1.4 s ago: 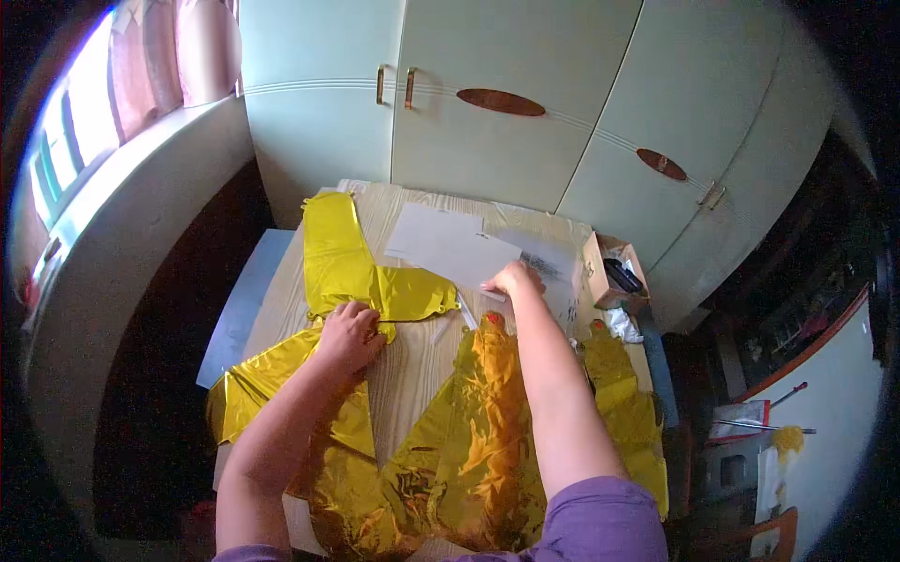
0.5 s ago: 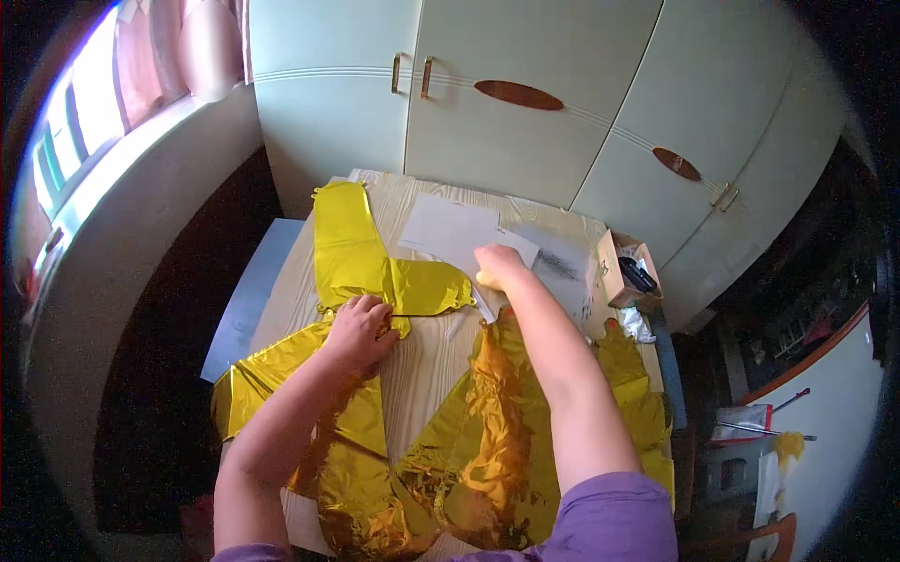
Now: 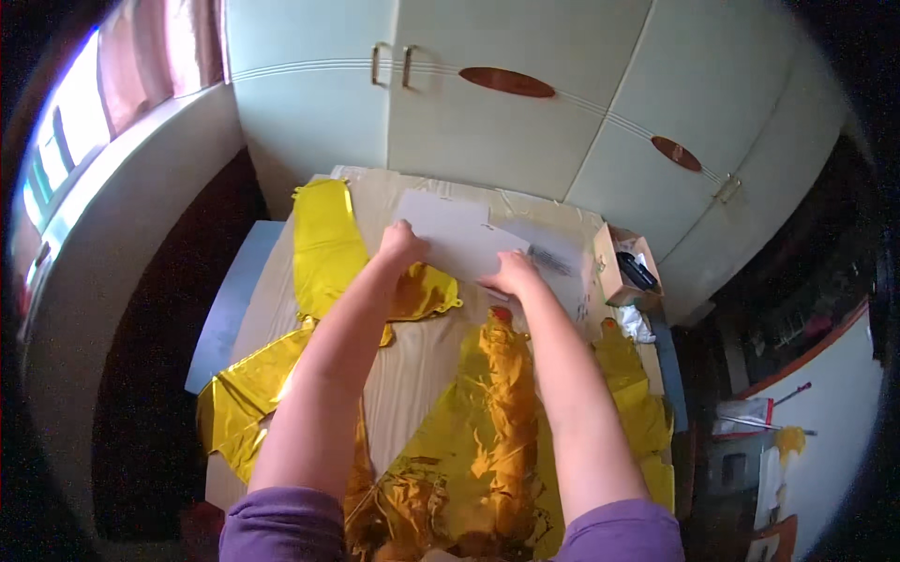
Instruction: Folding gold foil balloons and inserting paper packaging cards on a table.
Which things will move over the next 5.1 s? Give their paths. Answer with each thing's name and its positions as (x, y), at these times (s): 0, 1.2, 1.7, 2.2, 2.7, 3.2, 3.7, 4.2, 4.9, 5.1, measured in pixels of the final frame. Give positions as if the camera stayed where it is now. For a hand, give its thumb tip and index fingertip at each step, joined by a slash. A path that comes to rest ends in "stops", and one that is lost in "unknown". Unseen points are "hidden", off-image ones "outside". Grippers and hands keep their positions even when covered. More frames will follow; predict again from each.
grey paper packaging card: (461, 247) (472, 230) (531, 234) (655, 335) (632, 375) (609, 373) (601, 364) (611, 386) stops
left hand: (424, 241)/(406, 227) (440, 235)/(435, 237) (481, 252)/(479, 266) (425, 413)/(427, 404) (372, 354)/(367, 339) (361, 346)/(363, 340) (355, 318)/(352, 315) (359, 302)/(352, 291) (350, 309)/(364, 299) (352, 307)/(362, 291)
right hand: (476, 281)/(491, 256) (480, 267)/(505, 241) (562, 299)/(552, 299) (684, 376)/(682, 376) (653, 406)/(671, 404) (634, 394)/(653, 375) (592, 405)/(598, 371) (423, 344)/(419, 330) (366, 299)/(370, 309) (368, 289)/(372, 301)

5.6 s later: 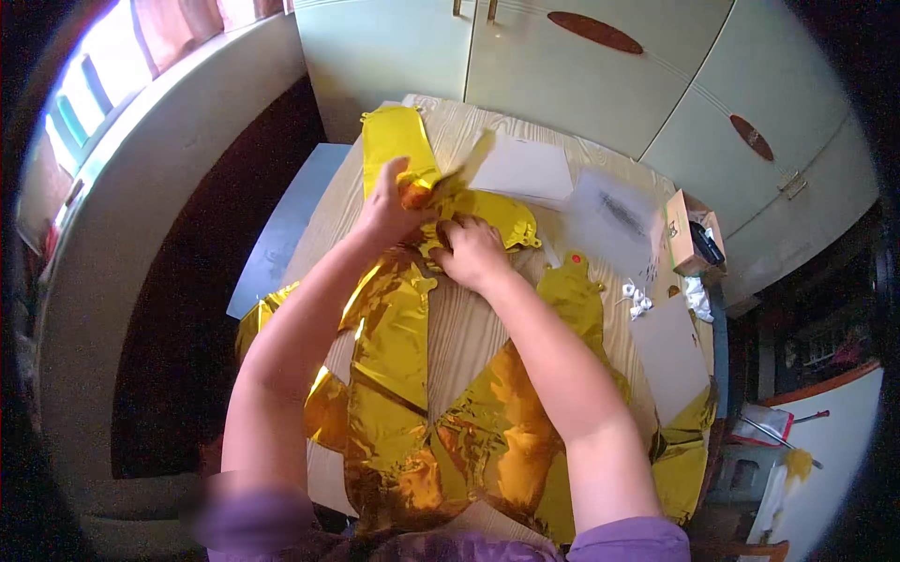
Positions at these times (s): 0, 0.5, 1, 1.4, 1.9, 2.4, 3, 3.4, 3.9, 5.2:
L-shaped gold foil balloon: (429, 183) (311, 92) (374, 160) (597, 334) (580, 474) (544, 470) (541, 466) (535, 465) (541, 465) (552, 467)
left hand: (427, 209)/(401, 152) (276, 66)/(272, 75) (389, 199)/(393, 193) (484, 472)/(516, 445) (481, 503)/(502, 470) (466, 486)/(481, 447) (463, 480)/(480, 444) (465, 467)/(484, 436) (508, 471)/(525, 439) (519, 495)/(551, 473)
right hand: (437, 252)/(447, 230) (436, 255)/(443, 227) (475, 247)/(507, 180) (682, 314)/(687, 308) (610, 514)/(603, 502) (561, 531)/(559, 518) (558, 531)/(554, 520) (553, 533)/(549, 521) (550, 537)/(545, 526) (591, 530)/(591, 531)

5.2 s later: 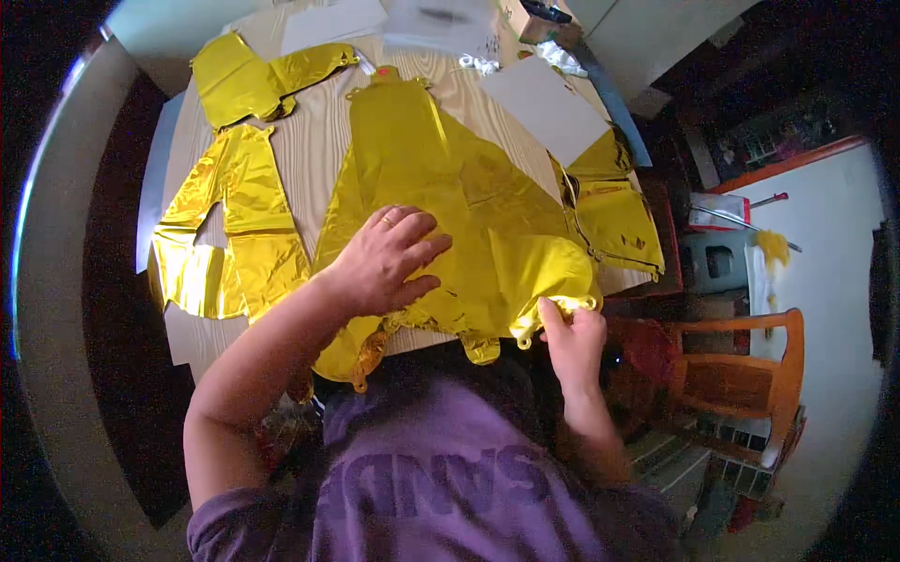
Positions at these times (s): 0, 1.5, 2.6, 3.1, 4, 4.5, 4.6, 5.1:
L-shaped gold foil balloon: (450, 239) (425, 212) (422, 210) (430, 211) (427, 202) stops
large triangular gold foil balloon: (457, 239) (457, 239) (457, 239) (457, 239) (450, 212) (446, 212) (444, 213) (443, 219)
left hand: (431, 283)/(447, 241) (420, 298)/(453, 236) (453, 274)/(474, 239) (416, 231)/(425, 199) stops
right hand: (538, 301)/(543, 305) (482, 295)/(475, 253) (501, 336)/(485, 310) (508, 331)/(486, 297) (487, 149)/(504, 138) (485, 137)/(498, 138) (470, 137)/(485, 145) (455, 173)/(447, 146)

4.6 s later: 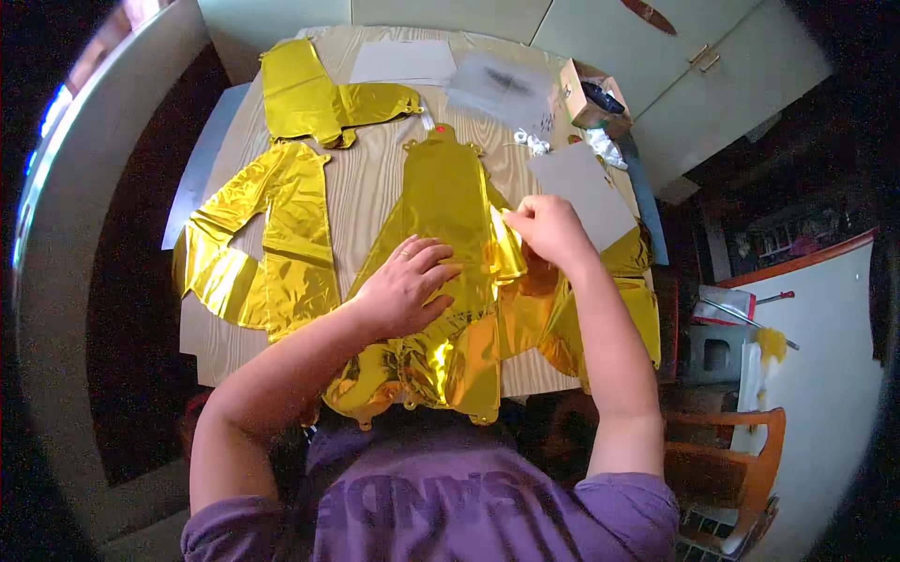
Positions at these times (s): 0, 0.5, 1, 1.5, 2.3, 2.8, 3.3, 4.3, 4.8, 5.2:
large triangular gold foil balloon: (471, 281) (469, 287) (456, 282) (443, 288) (463, 294) (471, 298) (467, 292) (446, 292) stops
left hand: (447, 298)/(457, 267) (449, 300)/(463, 267) (408, 272)/(418, 245) (382, 283)/(388, 265) (455, 289)/(472, 255) (458, 286)/(475, 253) (458, 285)/(471, 252) (442, 272)/(462, 250) (483, 239)/(501, 220) (486, 235)/(504, 214)
right hand: (511, 216)/(523, 226) (490, 247)/(488, 220) (497, 255)/(493, 215) (496, 255)/(492, 215) (493, 268)/(489, 217) (537, 258)/(551, 209) (564, 342)/(581, 339) (484, 301)/(495, 254) (485, 303)/(493, 254) (498, 335)/(502, 280)

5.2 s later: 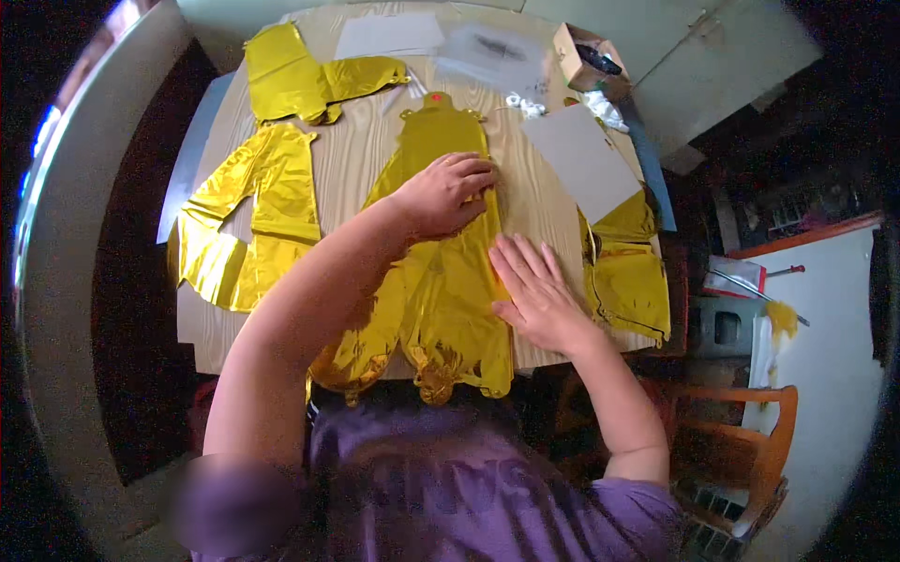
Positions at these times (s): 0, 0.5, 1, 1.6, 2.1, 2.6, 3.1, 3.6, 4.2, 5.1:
large triangular gold foil balloon: (443, 267) (440, 265) (423, 262) (461, 258) (464, 255) (450, 251) (461, 253) (462, 245) (462, 245) (457, 253)
left hand: (479, 201)/(497, 179) (448, 183)/(437, 138) (357, 311)/(326, 246) (400, 258)/(402, 227) (403, 244)/(380, 216) (423, 250)/(430, 202) (434, 259)/(417, 194) (414, 247)/(416, 196) (407, 218)/(414, 180) (426, 289)/(432, 226)
right hand: (497, 305)/(498, 247) (497, 350)/(499, 292) (444, 327)/(436, 283) (486, 278)/(478, 243) (478, 256)/(463, 231) (455, 254)/(442, 228) (449, 255)/(442, 233) (443, 323)/(435, 284) (456, 330)/(449, 295) (496, 297)/(491, 266)

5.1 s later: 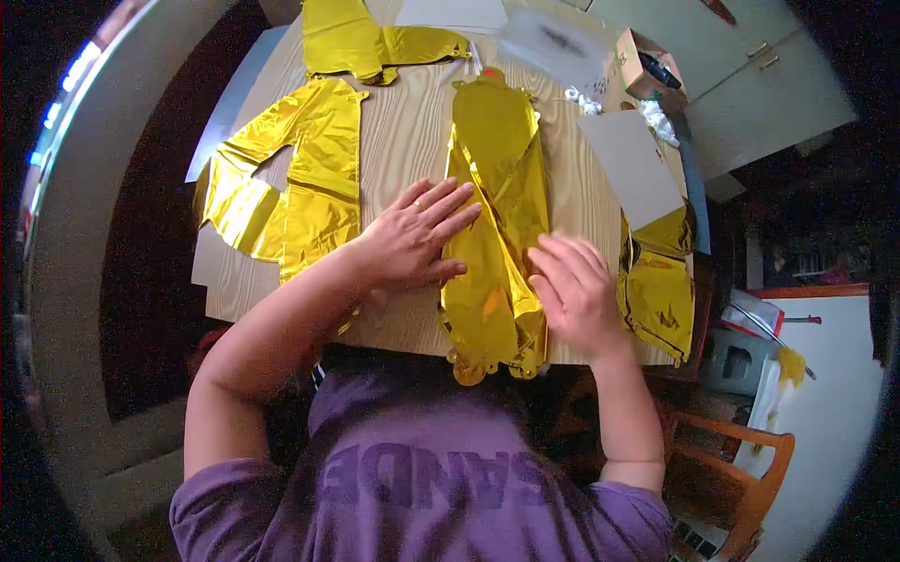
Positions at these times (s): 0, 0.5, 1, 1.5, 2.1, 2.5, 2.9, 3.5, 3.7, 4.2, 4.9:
left hand: (460, 266)/(477, 203) (461, 258)/(476, 195) (461, 258)/(475, 196) (461, 258)/(473, 195) (461, 190)/(470, 138) (496, 245)/(486, 175) (497, 262)/(486, 186) (493, 260)/(485, 188) (477, 255)/(477, 190) (463, 215)/(472, 180) (487, 225)/(476, 163)
right hand: (531, 287)/(531, 254) (455, 347)/(450, 313) (453, 351)/(448, 310) (447, 338)/(449, 296) (444, 336)/(446, 290) (503, 286)/(515, 237) (510, 283)/(526, 232) (480, 353)/(496, 287) (482, 350)/(498, 285) (440, 320)/(447, 287) (526, 285)/(535, 248)

